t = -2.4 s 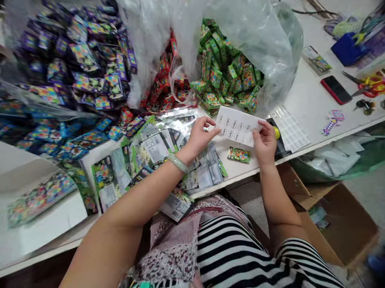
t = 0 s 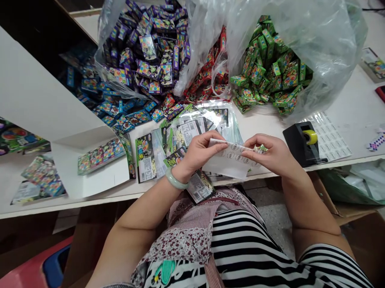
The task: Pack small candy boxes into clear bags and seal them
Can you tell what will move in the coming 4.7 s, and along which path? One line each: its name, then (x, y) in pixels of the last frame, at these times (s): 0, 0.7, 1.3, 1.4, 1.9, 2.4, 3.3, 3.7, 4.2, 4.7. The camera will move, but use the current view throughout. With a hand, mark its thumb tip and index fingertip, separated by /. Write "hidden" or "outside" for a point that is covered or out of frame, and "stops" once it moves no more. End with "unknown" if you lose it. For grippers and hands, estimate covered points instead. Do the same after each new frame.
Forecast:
white sticker sheet: (229, 159) (237, 163) (244, 146) (255, 146) (263, 145) (272, 152) (249, 156) stops
green candy box: (260, 149) (272, 146) (281, 143) (283, 142) (259, 150) (264, 150) stops
filled printed candy bag: (192, 178) (192, 178) (192, 178) (192, 178) (192, 178) (192, 178) (192, 178) (188, 184) (186, 188) (186, 186)
left hand: (230, 145)/(225, 146) (232, 144)/(224, 147) (234, 137)/(231, 129) (240, 139)/(239, 130) (248, 137)/(253, 135) (259, 145)/(262, 142) (166, 149)/(166, 144) (177, 168)/(175, 162) (171, 170)/(173, 168) (181, 168)/(173, 166)
right hand: (240, 151)/(244, 150) (245, 148)/(250, 151) (276, 150)/(283, 139) (278, 152)/(287, 138) (268, 150)/(264, 146) (280, 138)/(276, 135) (209, 175)/(209, 170) (177, 162)/(177, 158) (167, 168)/(172, 161) (171, 164)/(172, 154)

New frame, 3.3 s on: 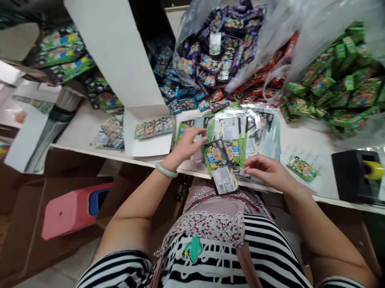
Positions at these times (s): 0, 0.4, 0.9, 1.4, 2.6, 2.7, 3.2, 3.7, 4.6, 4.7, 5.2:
filled printed candy bag: (221, 166) (220, 173) (219, 175) (218, 174) (153, 124) (153, 124) (152, 123) (150, 119) stops
clear bag with black-green print: (185, 132) (185, 132) (185, 132) (185, 132) (185, 132) (185, 132) (185, 132) (185, 142) (234, 132) (245, 122) (195, 144)
left hand: (207, 136)/(208, 131) (215, 155)/(214, 150) (213, 155)/(214, 154) (220, 156)/(214, 152) (157, 134)/(157, 120) (153, 135)/(154, 122) (149, 135)/(146, 132) (151, 133)/(150, 133) (200, 157)/(202, 157) (201, 157)/(202, 157) (196, 136)/(199, 137)
right hand: (246, 171)/(244, 167) (221, 149)/(220, 146) (210, 151)/(214, 147) (213, 150)/(215, 141) (185, 132)/(185, 118) (186, 134)/(186, 117) (191, 121)/(192, 117) (187, 128)/(190, 118) (258, 114)/(262, 114) (273, 111)/(280, 110) (229, 161)/(229, 158)

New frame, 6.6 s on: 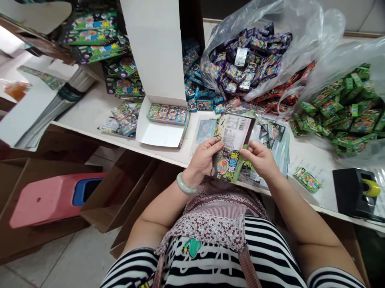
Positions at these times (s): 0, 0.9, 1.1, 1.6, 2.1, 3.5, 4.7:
clear bag with black-green print: (231, 147) (237, 179) (237, 179) (232, 180) (228, 182) (228, 184) (247, 177)
left hand: (227, 142)/(227, 141) (230, 171)/(228, 148) (225, 162)/(228, 154) (224, 157)/(225, 143) (228, 159)/(223, 157) (223, 170)/(226, 157) (230, 156)/(230, 151)
right hand: (236, 152)/(236, 149) (250, 168)/(251, 158) (250, 167)/(251, 160) (246, 158)/(247, 147) (239, 161)/(243, 158) (244, 170)/(242, 170) (325, 169)/(321, 165)

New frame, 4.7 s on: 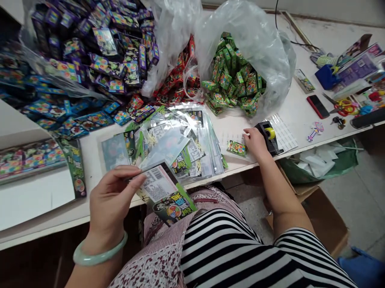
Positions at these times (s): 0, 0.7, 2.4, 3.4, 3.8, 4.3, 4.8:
clear bag with black-green print: (167, 194) (166, 194) (163, 201) (152, 164) (156, 172) (153, 168) (131, 168)
green candy box: hidden hidden hidden (215, 108) (188, 128) (178, 121) (189, 141)
left hand: (144, 177)/(137, 174) (145, 177)/(136, 176) (150, 178)/(146, 173) (136, 178)/(114, 166) (150, 188)/(136, 160) (155, 182)/(148, 152) (149, 181)/(125, 152)
right hand: (245, 135)/(243, 132) (244, 136)/(243, 136) (156, 168)/(152, 169) (218, 94)/(221, 95) (185, 116)/(191, 113) (180, 126)/(178, 122) (193, 146)/(186, 133)

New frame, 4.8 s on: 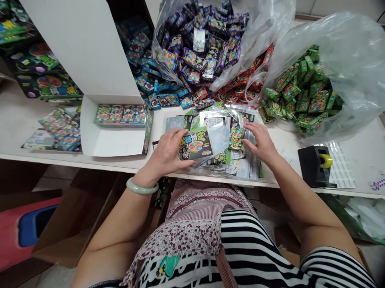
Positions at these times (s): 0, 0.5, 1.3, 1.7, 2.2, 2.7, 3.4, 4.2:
clear bag with black-green print: (189, 145) (199, 152) (197, 154) (187, 148) (183, 144) (183, 147) (184, 152) (203, 157)
green candy box: (237, 138) (237, 143) (217, 153) hidden hidden hidden hidden hidden
red candy box: hidden hidden hidden hidden hidden (239, 124) (239, 142) (225, 155)
left hand: (197, 161)/(191, 131) (202, 167)/(201, 135) (202, 169)/(198, 137) (195, 162)/(186, 130) (191, 156)/(181, 125) (191, 161)/(182, 129) (192, 166)/(183, 134) (207, 175)/(203, 139)
right hand: (239, 144)/(238, 130) (235, 156)/(231, 137) (219, 160)/(214, 144) (247, 98)/(245, 94) (244, 90)/(244, 87) (247, 130)/(244, 127) (240, 147)/(237, 129) (224, 171)/(215, 141)

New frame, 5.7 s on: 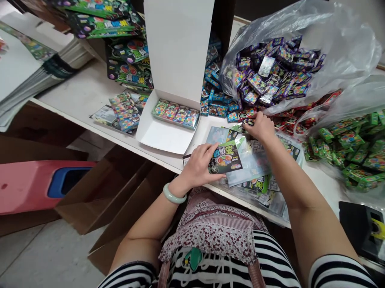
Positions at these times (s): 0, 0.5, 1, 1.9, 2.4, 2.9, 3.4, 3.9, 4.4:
clear bag with black-green print: (219, 158) (200, 163) (201, 166) (227, 173) (223, 170) (208, 166) (205, 163) (217, 168) (228, 175)
purple candy box: (249, 122) (251, 154) (249, 162) (254, 175) (242, 172) hidden hidden hidden hidden
blue candy box: hidden hidden hidden hidden hidden (217, 110) (249, 141) (260, 166) (271, 172)
left hand: (226, 177)/(221, 143) (178, 152)/(214, 144) (187, 163)/(214, 146) (227, 190)/(234, 158) (227, 187)/(228, 153) (215, 184)/(209, 147) (212, 180)/(207, 146) (223, 184)/(223, 154) (229, 191)/(235, 160)
right hand: (244, 125)/(254, 117) (249, 162)/(249, 145) (248, 166)/(249, 151) (255, 187)/(254, 175) (243, 180)/(237, 165) (219, 111)/(219, 107) (250, 144)/(248, 145) (274, 171)/(267, 166) (265, 184)/(271, 166)

